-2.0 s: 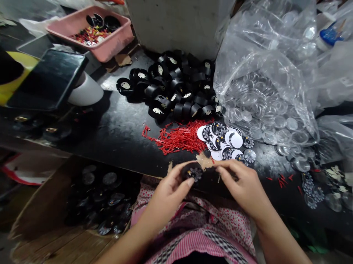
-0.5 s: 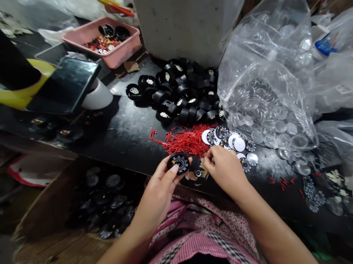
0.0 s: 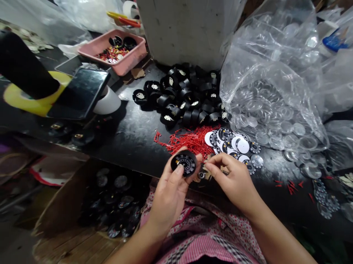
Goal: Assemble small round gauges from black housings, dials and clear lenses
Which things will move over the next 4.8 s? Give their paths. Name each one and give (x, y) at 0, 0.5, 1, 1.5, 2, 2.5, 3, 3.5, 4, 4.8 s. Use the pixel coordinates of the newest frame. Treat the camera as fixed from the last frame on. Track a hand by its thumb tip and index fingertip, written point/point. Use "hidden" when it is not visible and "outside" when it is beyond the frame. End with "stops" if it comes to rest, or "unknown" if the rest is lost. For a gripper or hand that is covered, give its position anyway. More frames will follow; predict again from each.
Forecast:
black gauge housing with dial: (184, 164) (200, 163) (200, 166) (202, 166) (202, 164) (204, 160) (208, 173) (127, 195) hidden hidden
clear round lens: hidden hidden hidden hidden (245, 126) (237, 136) (209, 176) hidden hidden hidden
left hand: (182, 161)/(184, 149) (203, 167)/(202, 156) (201, 172)/(202, 161) (200, 166)/(202, 158) (198, 163)/(199, 153) (199, 157)/(207, 154) (211, 174)/(213, 157) (142, 198)/(144, 182) (191, 67)/(194, 66) (198, 87)/(196, 83)
right hand: (207, 164)/(208, 168) (208, 166)/(208, 173) (207, 173)/(213, 184) (208, 165)/(207, 171) (246, 125)/(242, 120) (241, 137)/(237, 129) (213, 152)/(213, 167) (204, 162)/(201, 163) (204, 157)/(199, 165) (201, 161)/(199, 170)

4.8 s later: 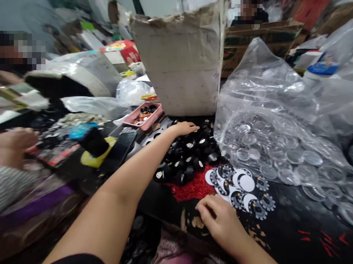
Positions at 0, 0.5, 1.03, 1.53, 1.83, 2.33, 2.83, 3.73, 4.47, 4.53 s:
round black gauge housing: hidden hidden (156, 169) (178, 192) (197, 212) (217, 210) (218, 220) (195, 211) (203, 202) (206, 203)
black printed dial: hidden hidden hidden (255, 195) (247, 186) (222, 202) (219, 221) (196, 212) (204, 201) (207, 202)
small red gauge needle: hidden hidden hidden hidden hidden hidden hidden (216, 195) (207, 209) (207, 208)
left hand: (198, 129)/(197, 126) (152, 177)/(149, 174) (159, 170)/(155, 165) unknown
right hand: (200, 205)/(200, 215) (254, 219)/(257, 227) (248, 213)/(244, 213) (250, 196)/(249, 188) (256, 191)/(251, 187) (230, 208)/(219, 200) (224, 218)/(222, 210) (219, 193)/(220, 197) (212, 209)/(212, 215) (212, 209)/(212, 215)

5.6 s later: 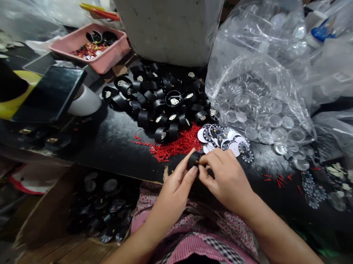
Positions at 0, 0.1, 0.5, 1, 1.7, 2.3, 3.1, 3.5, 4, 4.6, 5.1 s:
round black gauge housing: (196, 161) (197, 162) (199, 164) (205, 166) (200, 167) (124, 203) hidden hidden hidden hidden hidden
round black gauge housing: hidden hidden hidden hidden hidden hidden (144, 131) (189, 168) (199, 162) (202, 173) (186, 168)
black printed dial: hidden hidden hidden hidden hidden (249, 157) (247, 150) (249, 150) (214, 160) (203, 175) (186, 168)
clear round lens: hidden hidden hidden (262, 133) (201, 169) hidden hidden hidden hidden hidden hidden
left hand: (194, 167)/(194, 152) (194, 167)/(194, 155) (195, 165)/(197, 155) (199, 165)/(202, 156) (200, 165)/(203, 154) (135, 200)/(132, 184) (146, 134)/(144, 127) (183, 164)/(186, 159) (192, 161)/(198, 153) (205, 176)/(205, 162) (188, 166)/(189, 159)
right hand: (202, 164)/(200, 167) (202, 164)/(199, 168) (239, 141)/(236, 140) (258, 131)/(256, 131) (209, 163)/(199, 152) (198, 164)/(197, 170) (242, 151)/(243, 144) (247, 147)/(249, 145) (216, 158)/(211, 153) (208, 170)/(210, 164) (210, 153)/(211, 153)

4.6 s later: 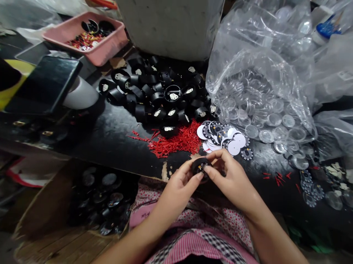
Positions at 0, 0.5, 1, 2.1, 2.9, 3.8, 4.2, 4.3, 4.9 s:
round black gauge housing: (201, 169) (185, 164) (185, 160) (196, 162) (198, 162) (206, 170) (201, 175) (197, 176) hidden
black printed dial: (202, 171) (185, 164) (184, 159) (197, 161) (202, 162) hidden hidden hidden hidden
clear round lens: hidden hidden hidden hidden (249, 122) (208, 172) hidden hidden hidden
small red gauge needle: hidden hidden (199, 157) (197, 165) (200, 163) hidden hidden hidden hidden
left hand: (204, 172)/(205, 159) (187, 162)/(188, 155) (186, 159)/(189, 152) (196, 166)/(198, 155) (196, 164)/(198, 151) (210, 169)/(210, 154) (209, 178)/(208, 161) (203, 184)/(203, 167) (175, 135)/(163, 117)
right hand: (207, 166)/(209, 161) (210, 149)/(210, 150) (200, 161)/(202, 164) (201, 168)/(205, 177) (242, 127)/(242, 123) (212, 156)/(209, 159) (206, 154)/(208, 173) (200, 158)/(204, 175) (191, 172)/(195, 181)

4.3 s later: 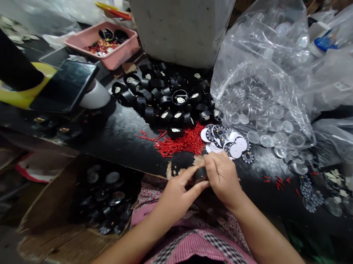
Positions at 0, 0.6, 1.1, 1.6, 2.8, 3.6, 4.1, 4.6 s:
round black gauge housing: (175, 133) (175, 133) (199, 166) (195, 163) (196, 163) (203, 162) (192, 168) (184, 158)
black printed dial: (248, 158) (248, 158) (248, 158) (247, 155) (215, 158) (206, 161) (195, 159) (183, 156)
left hand: (206, 184)/(206, 167) (181, 137)/(170, 119) (199, 177)/(199, 149) (189, 159)/(194, 155) (186, 154)/(199, 152) (198, 164)/(202, 153) (194, 170)/(194, 157) (182, 157)/(184, 150)
right hand: (204, 158)/(208, 175) (195, 172)/(199, 180) (208, 156)/(208, 164) (238, 153)/(241, 147) (211, 161)/(212, 159) (209, 157)/(216, 165) (206, 165)/(204, 164) (198, 157)/(199, 159)

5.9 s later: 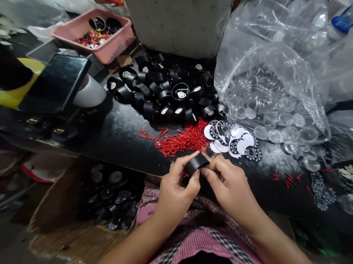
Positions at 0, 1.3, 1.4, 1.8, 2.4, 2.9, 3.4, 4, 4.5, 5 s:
round black gauge housing: (196, 164) hidden hidden (209, 163) (209, 162) (212, 168) (212, 173) hidden hidden hidden
round black gauge housing: hidden hidden hidden hidden hidden hidden (148, 111) (148, 111) (188, 155) (197, 166)
clear round lens: hidden (289, 141) (294, 146) (291, 152) (281, 159) (214, 170) hidden hidden hidden hidden
right hand: (204, 167)/(210, 180) (285, 141)/(284, 134) (297, 143)/(292, 140) (282, 149)/(284, 148) (276, 157)/(278, 149) (225, 167)/(215, 156) (215, 153)/(215, 168) (192, 178)/(188, 183) (193, 163)/(187, 147) (244, 150)/(248, 138)

